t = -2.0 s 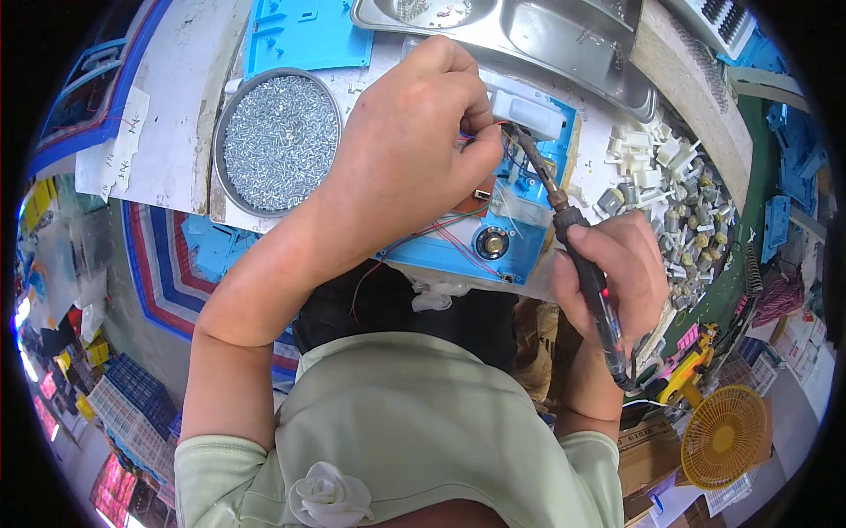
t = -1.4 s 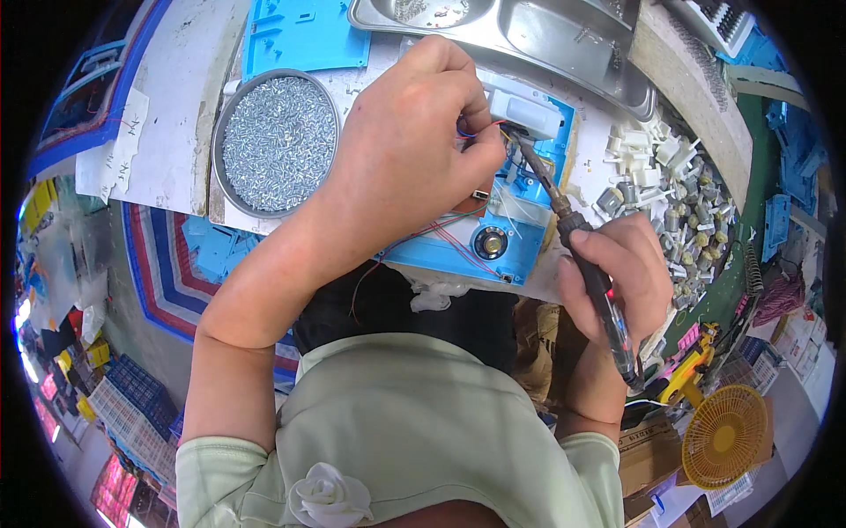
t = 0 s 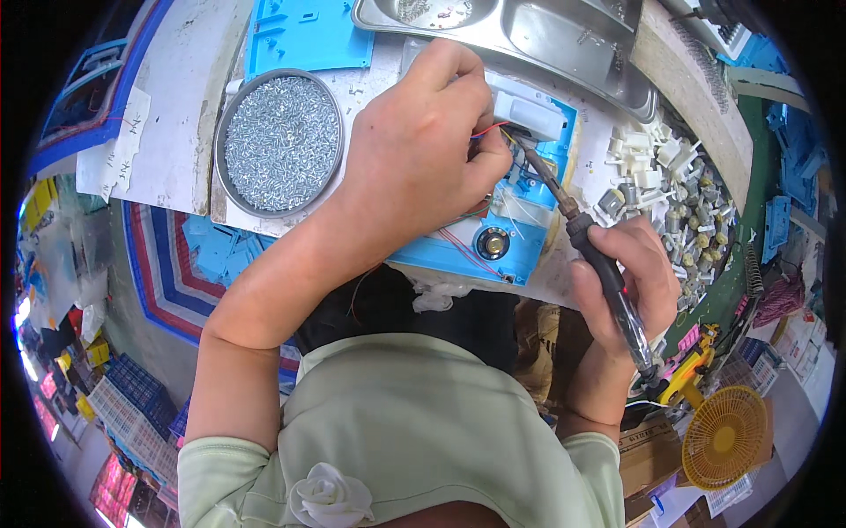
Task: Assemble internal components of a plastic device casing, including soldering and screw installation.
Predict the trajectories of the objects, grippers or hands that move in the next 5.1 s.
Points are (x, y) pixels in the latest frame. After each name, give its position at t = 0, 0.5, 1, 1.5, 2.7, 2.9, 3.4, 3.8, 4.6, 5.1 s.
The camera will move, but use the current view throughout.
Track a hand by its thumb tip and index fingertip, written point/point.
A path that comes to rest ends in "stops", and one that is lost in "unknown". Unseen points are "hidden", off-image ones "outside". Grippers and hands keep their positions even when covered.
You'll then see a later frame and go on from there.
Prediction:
black soldering iron: (587, 242) (602, 247) (665, 282) (594, 178) (602, 296) (622, 309) (638, 314) (621, 308) (604, 302) (634, 318)
left hand: (482, 128)/(472, 125) (483, 126)/(470, 120) (491, 217)/(512, 205) (509, 201)/(512, 185) (470, 222)/(487, 211) (468, 220)/(483, 209) (479, 217)/(498, 211) (469, 222)/(484, 217) (472, 222)/(483, 217) (464, 225)/(481, 220)
right hand: (567, 258)/(595, 228) (571, 261)/(602, 232) (623, 284)/(659, 260) (533, 201)/(574, 153) (573, 294)/(582, 272) (599, 306)/(611, 280) (613, 315)/(628, 288) (594, 311)/(609, 285) (574, 301)/(588, 278) (606, 315)/(622, 290)

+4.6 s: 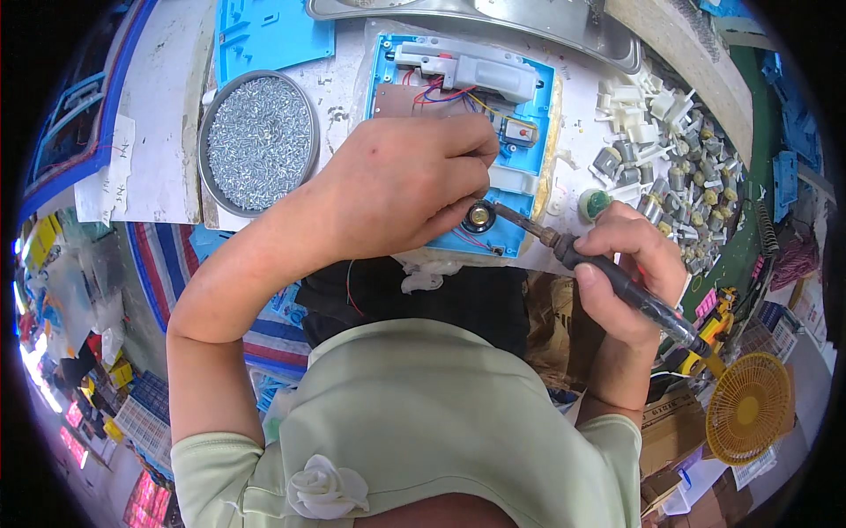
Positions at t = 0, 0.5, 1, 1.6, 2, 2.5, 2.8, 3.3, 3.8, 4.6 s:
black soldering iron: (592, 263) (623, 275) (650, 290) (760, 350) (771, 247) stops
left hand: (458, 195)/(467, 188) (450, 200)/(465, 191) (429, 211)/(460, 194) (444, 217)/(479, 204) (439, 221)/(448, 201) (469, 156)/(495, 133) (475, 152)/(498, 131) (481, 158)/(512, 133) (487, 162)/(514, 131) (479, 156)/(505, 119)
right hand: (575, 269)/(587, 242) (610, 282)/(625, 253) (635, 293)/(650, 265) (763, 346)/(764, 341) (753, 269)/(752, 253) (520, 135)/(553, 138) (528, 129)/(555, 136) (544, 138)/(558, 143) (537, 136)/(556, 140) (582, 124)/(596, 107)

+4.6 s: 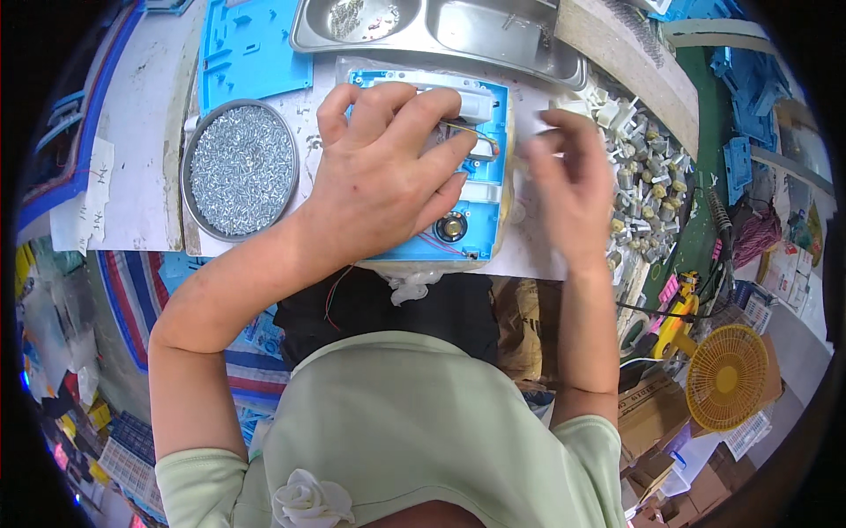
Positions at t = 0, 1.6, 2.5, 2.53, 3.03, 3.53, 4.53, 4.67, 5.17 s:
blue plastic back cover: hidden hidden (443, 162) (441, 163) (423, 165) stops
left hand: (444, 175)/(466, 141) (346, 146)/(325, 59) (411, 203)/(380, 97) (413, 204)/(383, 100) (379, 211)/(346, 140) (254, 191)/(241, 178) (271, 167)/(267, 163) (279, 171)/(275, 168) (352, 104)/(337, 99)

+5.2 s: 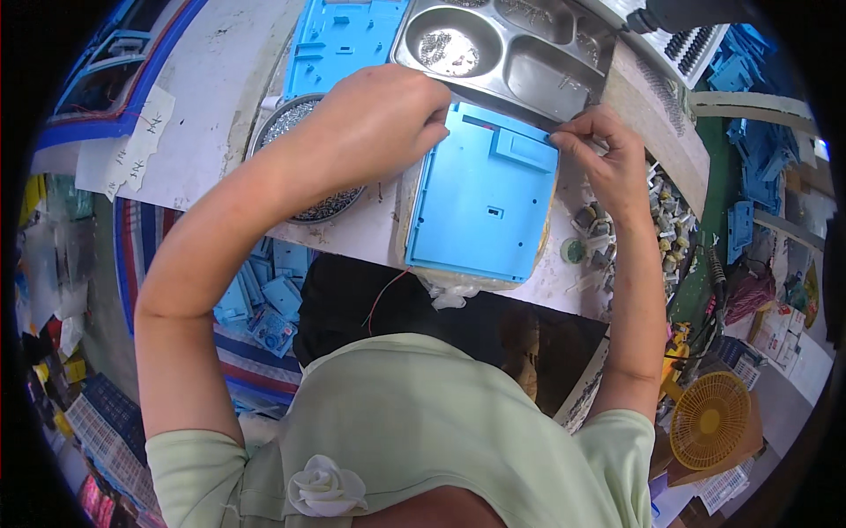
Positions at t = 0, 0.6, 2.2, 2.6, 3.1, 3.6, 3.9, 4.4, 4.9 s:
grey electric screwdriver: (687, 11) hidden (707, 106) (668, 275) (687, 312) (686, 306) (661, 321) (628, 297) (659, 332)
left hand: (435, 128)/(421, 119) (450, 147)/(429, 133) (323, 171)/(315, 165) (381, 183)/(379, 173) (500, 253)/(515, 238) (474, 259)/(476, 250) (453, 246)/(462, 242) (390, 204)/(379, 179) (319, 149)/(307, 148)
right hand: (558, 138)/(563, 131) (544, 205)/(553, 199) (744, 108)/(709, 47) (603, 280)/(610, 224) (689, 340)/(698, 290) (703, 353)/(710, 283) (687, 438)/(700, 319) (624, 383)/(615, 270) (638, 375)/(655, 295)

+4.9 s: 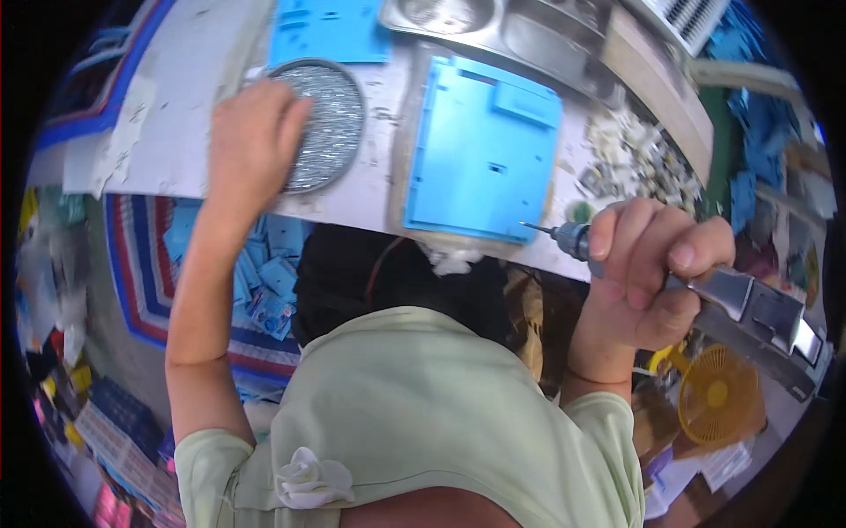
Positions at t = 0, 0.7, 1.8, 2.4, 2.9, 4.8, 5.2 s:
grey electric screwdriver: (687, 293) (696, 310) (700, 102) (697, 185) (660, 40) (627, 211) (555, 182)
left hand: (311, 114)/(299, 114) (472, 210)/(473, 204) (469, 221)/(470, 210) (473, 198)/(484, 183) (339, 131)/(331, 101) (425, 199)/(419, 185) (360, 170)/(349, 173)
right hand: (668, 339)/(681, 253) (628, 342)/(637, 286) (608, 69)/(634, 71) (730, 357)/(709, 230) (700, 35)/outside (676, 395)/(583, 199) (409, 216)/(463, 154)

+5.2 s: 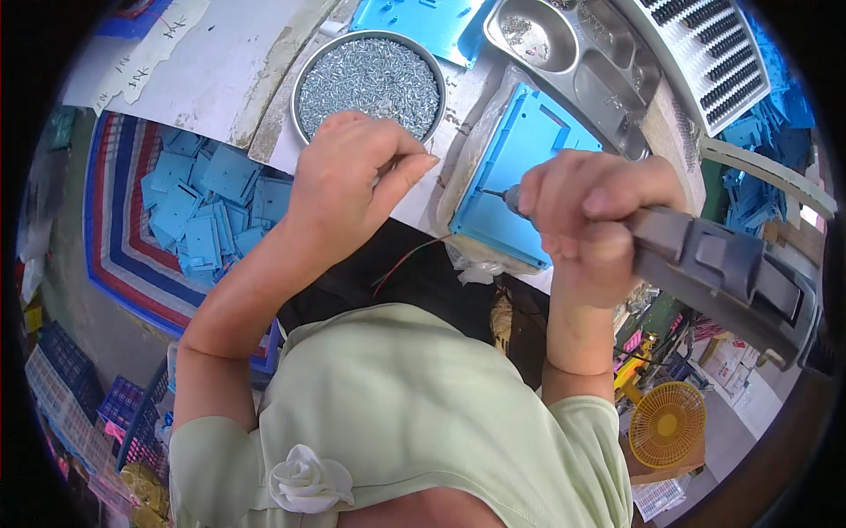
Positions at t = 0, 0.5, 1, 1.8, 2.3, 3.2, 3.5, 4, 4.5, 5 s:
grey electric screwdriver: (668, 251) (669, 281) (621, 340) (713, 260) (710, 314) (757, 228) (786, 153) stops
blue casing with circuit board and loose wires: hidden hidden hidden hidden hidden outside hidden (556, 169) (526, 185) (520, 182)
left hand: (422, 164)/(413, 164) (456, 206)/(464, 198) (404, 172)/(440, 127) (511, 208)/(544, 185) (544, 152)/(578, 121) outside unknown
right hand: (577, 245)/(598, 202) (661, 363)/(634, 246) (501, 339)/(541, 283) (695, 229)/(687, 223) (696, 297)/(699, 272) (737, 216)/(755, 188) (681, 234)/(703, 220) (618, 182)/(582, 161) (563, 214)/(580, 185) (569, 202)/(578, 169)

